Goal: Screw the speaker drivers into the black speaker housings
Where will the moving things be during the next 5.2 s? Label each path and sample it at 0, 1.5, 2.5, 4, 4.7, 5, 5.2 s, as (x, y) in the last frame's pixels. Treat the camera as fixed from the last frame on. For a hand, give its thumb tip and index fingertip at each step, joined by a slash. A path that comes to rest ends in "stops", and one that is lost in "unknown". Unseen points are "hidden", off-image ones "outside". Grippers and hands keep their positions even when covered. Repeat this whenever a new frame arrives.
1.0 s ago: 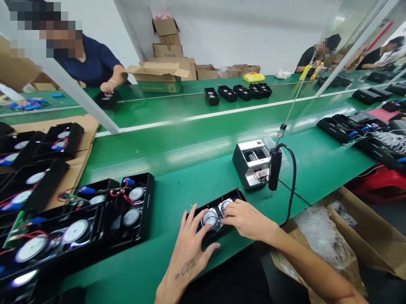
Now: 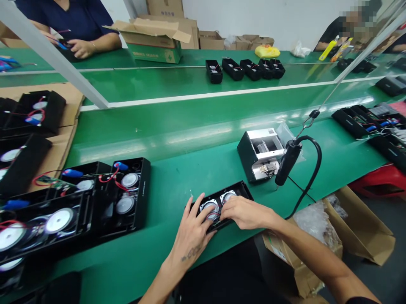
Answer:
black electric screwdriver: (287, 163) (287, 163) (300, 175) hidden (249, 229) (238, 233) (318, 195)
black speaker housing with drivers: (219, 207) (220, 200) (221, 208) (224, 201) (225, 201) (225, 201) (220, 204)
left hand: (215, 228)/(216, 221) (213, 221)/(208, 219) (212, 227)/(212, 225) (222, 221)/(224, 216) (220, 217)/(226, 214) (217, 217)/(225, 211) (211, 220)/(212, 220)
right hand: (230, 215)/(219, 222) (218, 213)/(210, 206) (313, 179)/(286, 166) unknown

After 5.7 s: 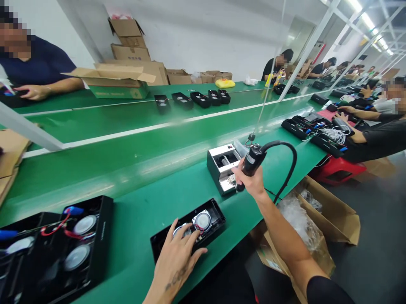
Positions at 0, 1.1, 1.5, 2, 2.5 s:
black electric screwdriver: (251, 163) (258, 185) (262, 199) (240, 209) (228, 230)
left hand: (203, 241)/(201, 233) (201, 239)/(200, 236) (202, 238)/(201, 238) (202, 239)/(201, 239) (204, 240)/(202, 243)

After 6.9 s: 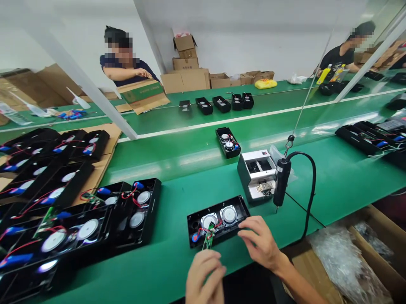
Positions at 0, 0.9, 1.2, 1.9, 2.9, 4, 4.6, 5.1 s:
black electric screwdriver: (281, 182) (281, 182) (281, 182) (281, 182) (281, 182) (278, 167) (255, 196) (230, 227)
black speaker housing with drivers: (219, 221) (213, 223) (214, 220) (218, 219) (219, 213) (224, 217) (219, 217) (218, 216)
left hand: (212, 265)/(223, 266) (192, 230)/(197, 229) (209, 243)/(205, 231) (213, 242)/(215, 233) (213, 232)/(212, 228) (215, 229)/(214, 231) (219, 234)/(220, 232) (214, 231)/(223, 222)
right hand: (246, 233)/(238, 236) (212, 221)/(207, 219) (222, 227)/(215, 228) (225, 239)/(216, 240) (215, 222)/(210, 216) (263, 172)/(270, 173) unknown

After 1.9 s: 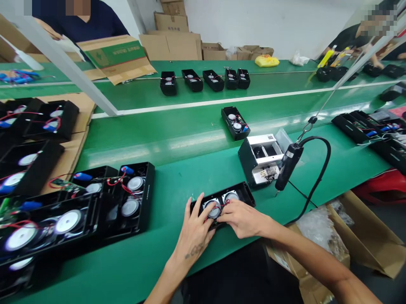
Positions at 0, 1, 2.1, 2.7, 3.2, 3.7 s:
black electric screwdriver: (288, 166) (288, 166) (288, 153) (264, 183) (239, 214) (297, 198)
black speaker housing with drivers: (222, 205) (222, 195) (223, 201) (222, 201) (222, 200) (221, 204)
left hand: (215, 226)/(217, 218) (215, 217)/(213, 213) (216, 214)/(216, 216) (220, 219)/(222, 216) (216, 216)/(225, 208) (211, 220)/(215, 219)
right hand: (227, 224)/(218, 225) (219, 208)/(214, 203) (271, 158)/(278, 159) unknown

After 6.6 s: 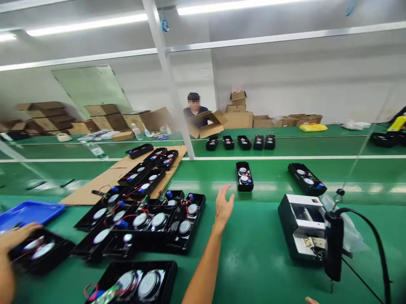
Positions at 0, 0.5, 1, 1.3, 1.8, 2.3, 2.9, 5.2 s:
black speaker housing with drivers: (145, 221) (149, 221) (206, 251) (251, 275) (261, 275) (263, 279) (267, 285) (262, 273)
left hand: (234, 193)/(232, 187) (144, 236)/(154, 232) unknown

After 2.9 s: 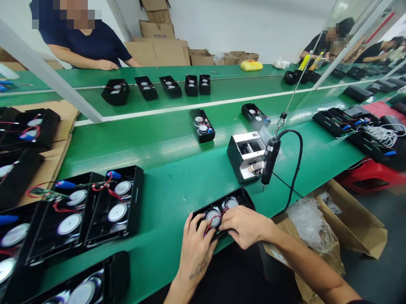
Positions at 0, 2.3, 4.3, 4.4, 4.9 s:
black electric screwdriver: (270, 160) hidden (278, 149) (275, 147) (302, 146)
black speaker housing with drivers: (222, 212) (223, 204) (217, 208) (217, 208) (218, 204)
left hand: (215, 232)/(216, 231) (216, 220)/(216, 222) (211, 221)/(211, 225) (211, 221)/(211, 225) (213, 220)/(213, 222)

